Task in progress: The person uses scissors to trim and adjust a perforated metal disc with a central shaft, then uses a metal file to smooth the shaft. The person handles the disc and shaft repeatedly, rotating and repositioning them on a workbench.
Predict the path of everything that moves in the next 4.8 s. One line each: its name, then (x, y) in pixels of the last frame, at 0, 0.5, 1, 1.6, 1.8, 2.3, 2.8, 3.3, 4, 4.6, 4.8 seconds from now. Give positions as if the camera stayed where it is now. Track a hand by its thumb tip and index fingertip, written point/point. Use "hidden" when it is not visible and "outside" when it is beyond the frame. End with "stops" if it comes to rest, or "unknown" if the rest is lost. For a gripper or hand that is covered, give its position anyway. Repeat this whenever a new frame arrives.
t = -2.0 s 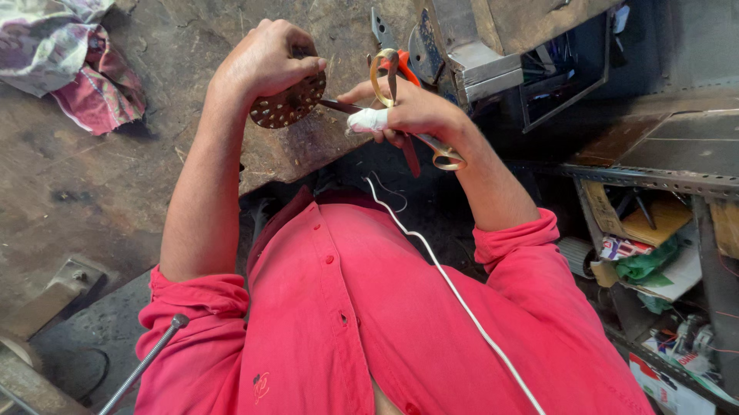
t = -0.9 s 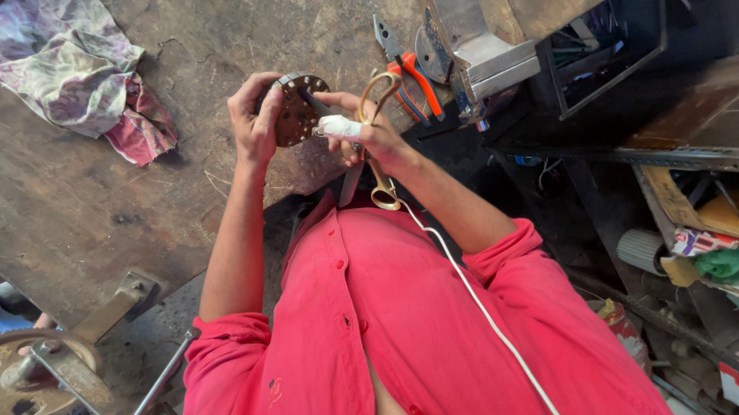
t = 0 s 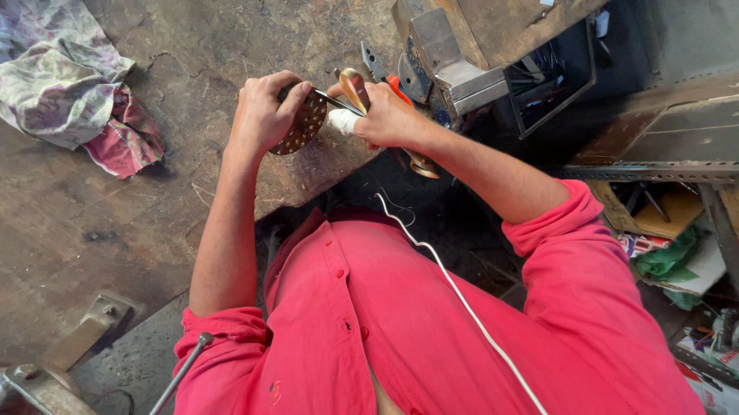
perforated metal disc with central shaft: (297, 120) (298, 112) (290, 115) (287, 117) (289, 115) (294, 113) (292, 111) (286, 119) (279, 119) stops
brass-handled scissors: (378, 124) (371, 126) (384, 141) (373, 125) (370, 124) (359, 116) (372, 129) (369, 133) (380, 116) stops
left hand: (307, 84)/(302, 84) (291, 85)/(290, 84) (273, 104)/(274, 89) (292, 71)/(279, 94) (290, 65)/(281, 91) (296, 70)/(299, 74) (280, 77)/(286, 66) (281, 102)/(274, 95) (294, 95)/(295, 86) (299, 105)/(299, 94) (300, 101)/(299, 92)
right hand: (334, 120)/(330, 97) (345, 99)/(324, 86) (372, 113)/(348, 105) (334, 137)/(328, 99) (332, 138)/(325, 99) (314, 121)/(311, 87) (356, 104)/(337, 94) (337, 147)/(328, 119) (351, 130)/(329, 111) (353, 139)/(333, 119) (350, 140)/(331, 116)

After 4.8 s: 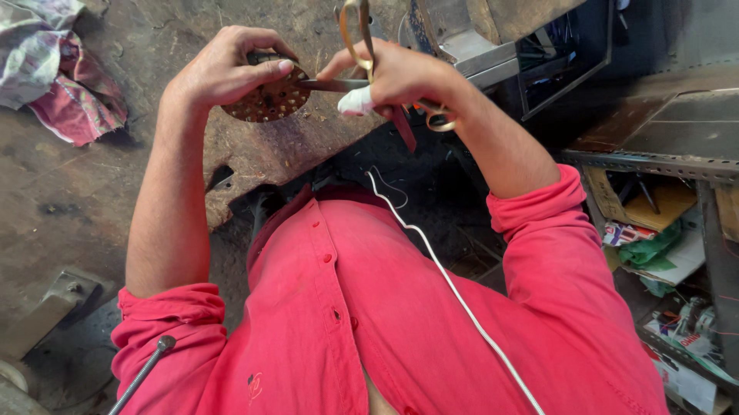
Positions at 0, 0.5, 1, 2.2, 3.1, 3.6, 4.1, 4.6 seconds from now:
perforated metal disc with central shaft: (267, 90) (267, 91) (282, 86) (270, 89) (281, 98) (284, 100) (282, 90) (271, 95)
brass-handled scissors: (376, 88) (377, 93) (351, 88) (370, 104) (356, 134) (349, 132) (355, 122) (365, 98)
left hand: (292, 68)/(291, 57) (290, 69)/(285, 58) (315, 50)/(309, 39) (293, 53)/(288, 49) (270, 71)/(271, 64) (259, 80)/(261, 74) (260, 68)/(264, 64) (285, 66)/(283, 59)
right hand: (347, 114)/(327, 86) (347, 119)/(325, 87) (346, 112)/(339, 84) (330, 116)/(322, 85) (330, 123)/(313, 95) (315, 128)/(306, 97) (321, 111)/(307, 82) (329, 123)/(321, 76)

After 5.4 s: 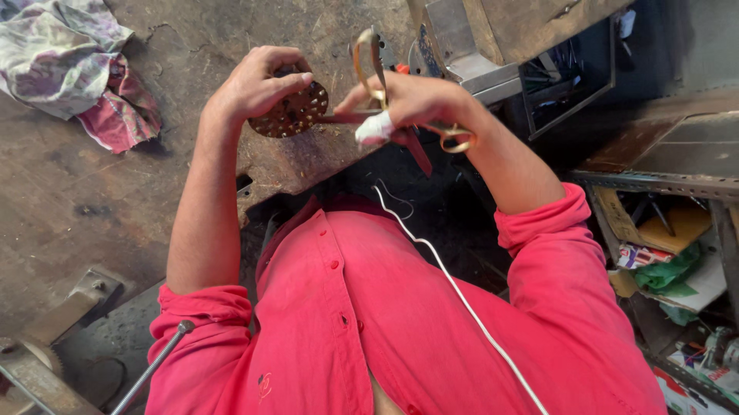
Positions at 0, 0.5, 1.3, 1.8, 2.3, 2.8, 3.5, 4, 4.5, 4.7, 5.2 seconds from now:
perforated metal disc with central shaft: (288, 106) (301, 105) (298, 103) (294, 107) (293, 107) (287, 102) (301, 103) (306, 89) (304, 93) (304, 93) (307, 99)
brass-handled scissors: (388, 115) (384, 111) (376, 111) (379, 110) (384, 100) (390, 94) (361, 135) (384, 121) (371, 108) (370, 101) (366, 100)
left hand: (308, 77)/(302, 70) (309, 74)/(301, 67) (329, 74)/(322, 65) (325, 85)/(317, 76) (322, 89)/(316, 80) (313, 82)/(300, 78) (292, 77)/(290, 76) (299, 58)/(300, 57) (327, 59)/(321, 57) stops
right hand: (359, 139)/(336, 115) (351, 134)/(332, 91) (349, 125)/(337, 85) (349, 130)/(333, 93) (357, 126)/(341, 100) (358, 117)/(338, 95) (330, 121)/(323, 92) (337, 128)/(343, 87) (349, 129)/(345, 85) (350, 126)/(345, 85) (344, 118)/(346, 87)

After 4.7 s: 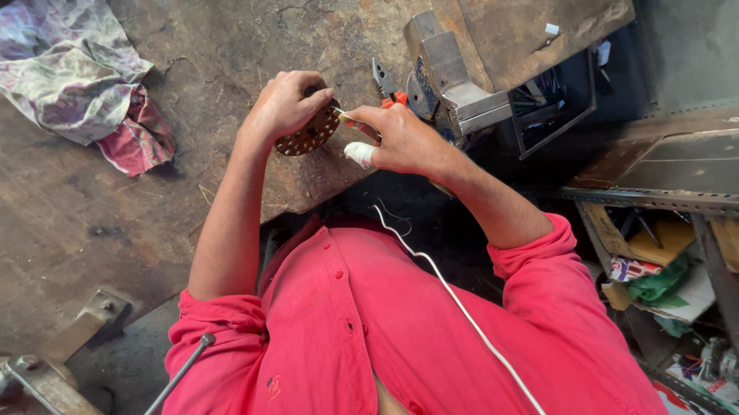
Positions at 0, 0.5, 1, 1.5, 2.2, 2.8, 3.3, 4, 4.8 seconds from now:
brass-handled scissors: (369, 133) (366, 131) (387, 146) (382, 145) (387, 144) (374, 140) (390, 122) (386, 120) (389, 132)
left hand: (332, 93)/(323, 91) (333, 97)/(326, 94) (328, 98)/(326, 95) (328, 99)/(325, 96) (315, 93)/(310, 94) (322, 105)/(317, 98) (328, 109)/(324, 100) (328, 111)/(323, 104) (324, 104)/(324, 94)
right hand: (351, 155)/(347, 117) (345, 148)/(347, 119) (369, 130)/(355, 116) (354, 124)/(344, 112) (354, 140)/(350, 118) (349, 157)/(344, 129) (367, 138)/(348, 119) (361, 138)/(346, 120) (366, 147)/(358, 120)

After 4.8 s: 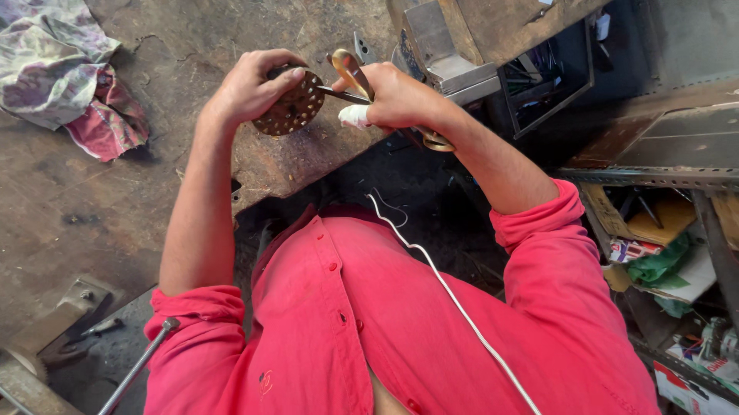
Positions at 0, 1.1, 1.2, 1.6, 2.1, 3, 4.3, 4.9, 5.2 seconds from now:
perforated metal disc with central shaft: (288, 101) (282, 102) (281, 99) (287, 105) (293, 107) (271, 118) outside outside outside
brass-handled scissors: (372, 103) (378, 111) (385, 102) (384, 125) (374, 135) (401, 140) (345, 144) (343, 145) (341, 139)
left hand: (303, 76)/(304, 67) (303, 83)/(305, 76) (299, 79)/(300, 74) (314, 80)/(310, 72) (323, 77)/(319, 69) (284, 98)/(271, 90) (430, 54)/(450, 23) (438, 45)/(446, 5) (441, 41)/outside
right hand: (348, 119)/(340, 92) (351, 126)/(339, 101) (353, 120)/(335, 97) (349, 133)/(347, 108) (338, 138)/(343, 112) (371, 145)/(378, 116) (350, 142)/(341, 95) (350, 140)/(342, 98) (347, 137)/(340, 92)

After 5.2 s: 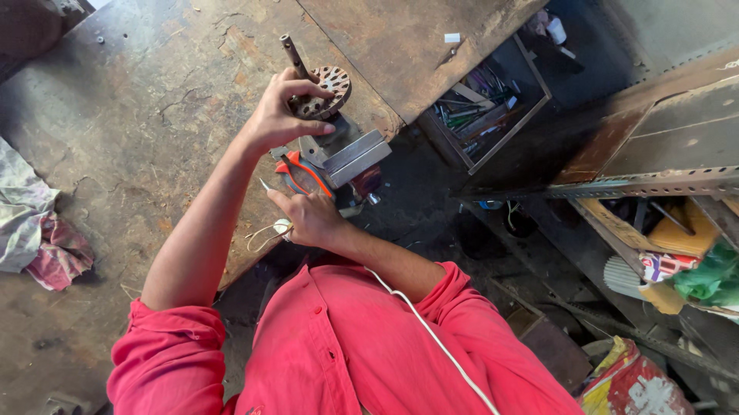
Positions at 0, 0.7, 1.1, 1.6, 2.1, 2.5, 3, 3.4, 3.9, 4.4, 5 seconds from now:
perforated metal disc with central shaft: (318, 93) (319, 109) (296, 91) (324, 110) (236, 163) (199, 228) (203, 227) (209, 220) (207, 220) (212, 219) (216, 222)
brass-handled scissors: (278, 228) (283, 228) (283, 229) (284, 230) (323, 225) (313, 250) (278, 234) (270, 250) (276, 227) (274, 219) (297, 221)
left hand: (331, 134)/(331, 96) (323, 147)/(329, 112) (250, 74)/(287, 70) (304, 94)/(312, 102) (219, 163)/(225, 159) (193, 227)/(191, 224) (193, 208)/(186, 203) (200, 202)/(192, 198) (200, 205)/(192, 201) (203, 208)/(197, 200) (204, 213)/(200, 205)
right hand: (285, 225)/(268, 190) (292, 230)/(273, 194) (288, 226)/(276, 189) (292, 225)/(275, 188) (301, 248)/(296, 207) (291, 271)/(277, 238) (263, 261)/(251, 226) (271, 253)/(250, 224) (269, 252)/(258, 221) (266, 242)/(263, 220) (273, 242)/(268, 225)

